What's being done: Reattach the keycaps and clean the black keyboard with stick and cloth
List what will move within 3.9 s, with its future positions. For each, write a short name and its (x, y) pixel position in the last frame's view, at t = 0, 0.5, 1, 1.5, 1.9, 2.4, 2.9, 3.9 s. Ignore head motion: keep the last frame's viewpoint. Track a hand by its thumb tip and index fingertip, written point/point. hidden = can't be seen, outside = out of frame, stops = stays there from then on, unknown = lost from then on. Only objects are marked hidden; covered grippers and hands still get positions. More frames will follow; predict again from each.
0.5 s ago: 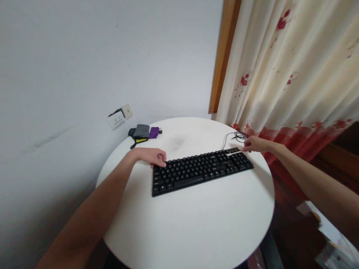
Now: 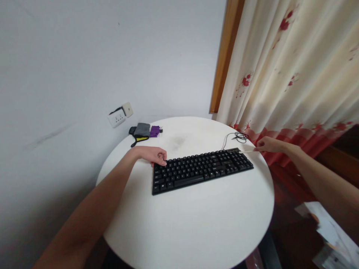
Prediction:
thin white cleaning brush: (226, 151) (214, 149) (161, 173) (175, 171) (173, 170) (175, 171) (189, 167) (188, 167)

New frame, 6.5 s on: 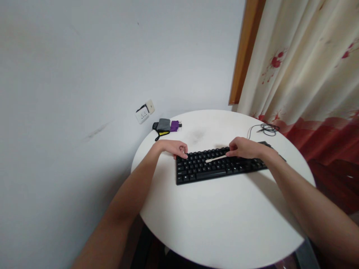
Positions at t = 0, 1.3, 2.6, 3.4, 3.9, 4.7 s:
thin white cleaning brush: (218, 158) (224, 157) (226, 157) (220, 158) (241, 154) (255, 152)
right hand: (226, 155)/(234, 156) (231, 154)/(239, 155) (235, 153)/(244, 154) (229, 155)/(239, 156) (249, 151)/(261, 152) (265, 149)/(275, 149)

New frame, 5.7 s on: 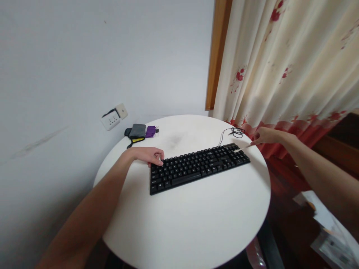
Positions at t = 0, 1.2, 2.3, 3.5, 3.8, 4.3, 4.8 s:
thin white cleaning brush: hidden (245, 149) (196, 163) (172, 174) (159, 179) (177, 174) (169, 176)

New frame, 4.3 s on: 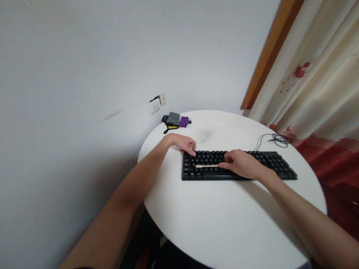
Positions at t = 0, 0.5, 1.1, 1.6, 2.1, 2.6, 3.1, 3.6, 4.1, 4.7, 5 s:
thin white cleaning brush: (209, 166) (201, 166) (217, 165) (208, 165) (221, 165) (208, 166) (223, 164) (208, 165) (224, 164) (211, 165) (216, 164)
right hand: (220, 164)/(230, 167) (213, 164)/(223, 168) (228, 163)/(239, 165) (220, 165)/(230, 167) (232, 163)/(243, 166) (220, 165)/(230, 167) (234, 163)/(244, 165) (220, 164)/(230, 167) (235, 163)/(245, 164) (223, 164)/(232, 166) (228, 163)/(237, 165)

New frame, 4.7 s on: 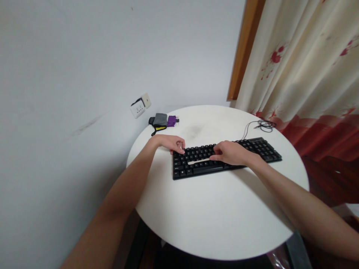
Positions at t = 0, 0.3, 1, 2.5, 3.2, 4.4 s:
thin white cleaning brush: (200, 161) (205, 160) (197, 162) (206, 160) (200, 161) (223, 156)
right hand: (211, 158)/(220, 158) (215, 157)/(224, 157) (209, 159)/(219, 160) (217, 157)/(226, 157) (211, 159)/(220, 159) (233, 154)/(244, 154)

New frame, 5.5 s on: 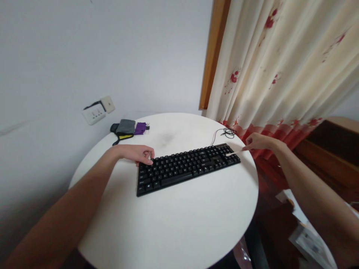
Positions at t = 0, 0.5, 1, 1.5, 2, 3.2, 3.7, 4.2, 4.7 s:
thin white cleaning brush: (235, 152) (233, 153) (231, 154) (229, 155) (193, 160) (155, 183) (155, 182) (170, 176) (157, 182)

